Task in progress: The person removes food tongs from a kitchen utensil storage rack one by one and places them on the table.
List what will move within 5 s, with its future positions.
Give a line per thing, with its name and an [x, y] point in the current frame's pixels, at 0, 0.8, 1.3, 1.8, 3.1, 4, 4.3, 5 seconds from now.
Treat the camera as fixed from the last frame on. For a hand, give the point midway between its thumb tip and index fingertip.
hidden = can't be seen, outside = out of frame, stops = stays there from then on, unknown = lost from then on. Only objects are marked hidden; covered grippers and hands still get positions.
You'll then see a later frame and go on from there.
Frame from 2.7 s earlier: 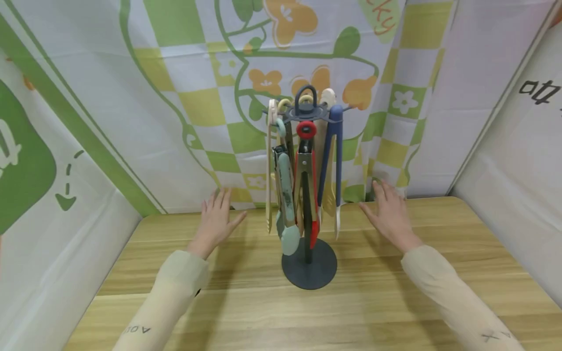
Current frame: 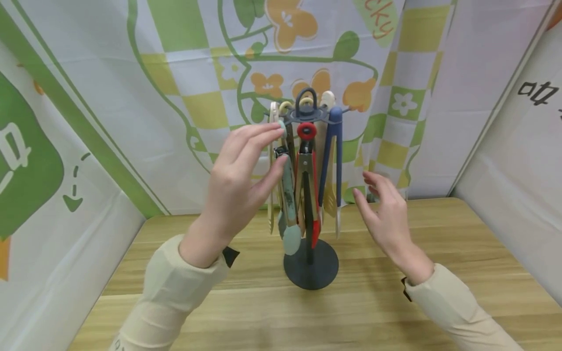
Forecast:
left hand: [277, 145] [303, 136] stops
right hand: [350, 182] [342, 184] [334, 186] [322, 187] [320, 196] [322, 203] stops

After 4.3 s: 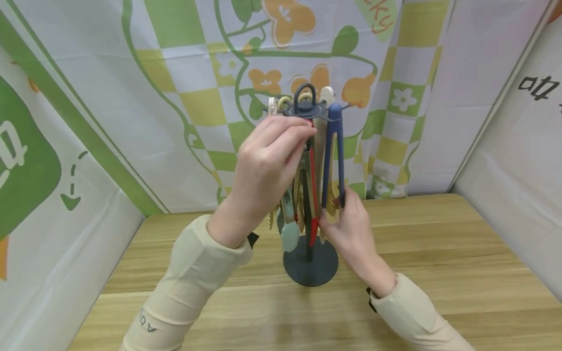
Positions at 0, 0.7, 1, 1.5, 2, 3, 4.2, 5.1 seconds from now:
blue tongs with white tips: [335, 164] [337, 164] [338, 163] [337, 165] [340, 166] [343, 164] [357, 164] [370, 178]
right hand: [321, 204] [324, 201] [326, 201] [323, 203] [330, 208] [332, 205] [343, 205] [357, 215]

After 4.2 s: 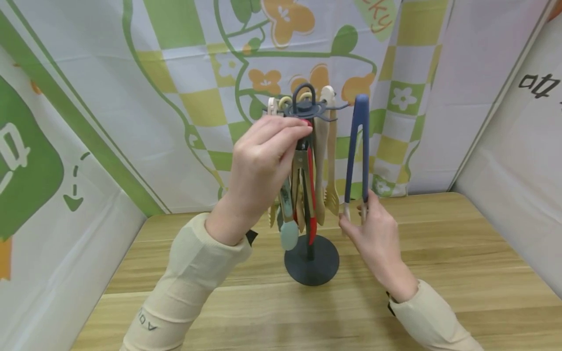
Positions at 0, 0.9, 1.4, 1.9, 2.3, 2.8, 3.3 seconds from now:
blue tongs with white tips: [357, 163] [370, 177] [377, 187] [381, 201] [383, 214] [384, 225] [385, 234]
right hand: [343, 204] [357, 214] [365, 225] [373, 230] [376, 241] [376, 254] [376, 261]

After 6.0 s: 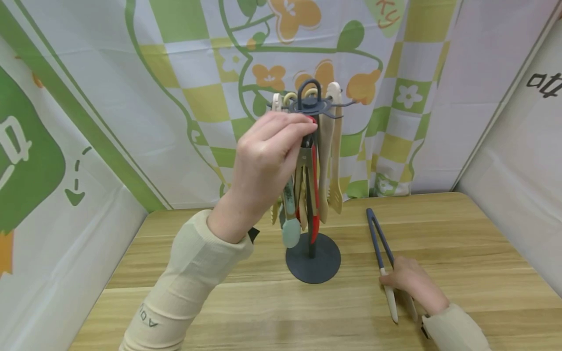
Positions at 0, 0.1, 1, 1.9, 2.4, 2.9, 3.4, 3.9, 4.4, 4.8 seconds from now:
right hand: [379, 277] [379, 277] [364, 249] [341, 206] [332, 201] [324, 197] [322, 195] [321, 193] [321, 196] [321, 200]

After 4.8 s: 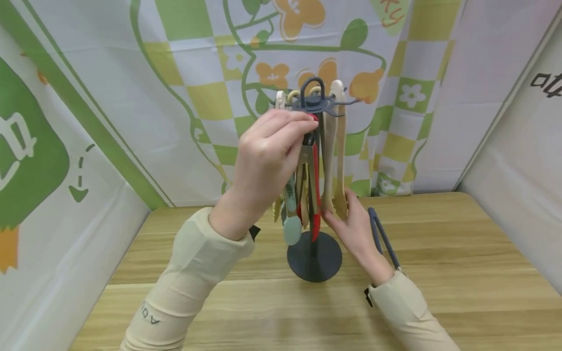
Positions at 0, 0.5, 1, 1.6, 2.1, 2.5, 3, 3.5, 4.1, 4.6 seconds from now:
cream plastic tongs: [335, 150] [341, 150] [343, 147] [349, 146] [355, 144] [359, 147] [367, 155] [374, 163] [383, 173] [392, 180]
right hand: [324, 198] [330, 198] [332, 195] [336, 194] [339, 193] [343, 195] [353, 200] [363, 207] [375, 214] [385, 220]

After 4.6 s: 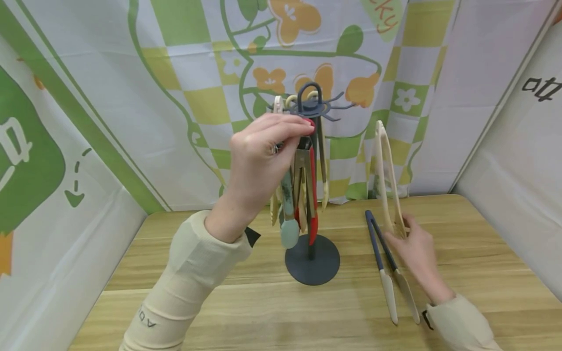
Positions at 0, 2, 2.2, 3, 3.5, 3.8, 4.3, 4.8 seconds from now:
cream plastic tongs: [388, 183] [407, 224] [407, 229] [410, 239] [411, 247] [411, 251] [411, 254] [411, 256]
right hand: [382, 222] [407, 256] [408, 259] [411, 268] [412, 273] [413, 276] [412, 280] [411, 282]

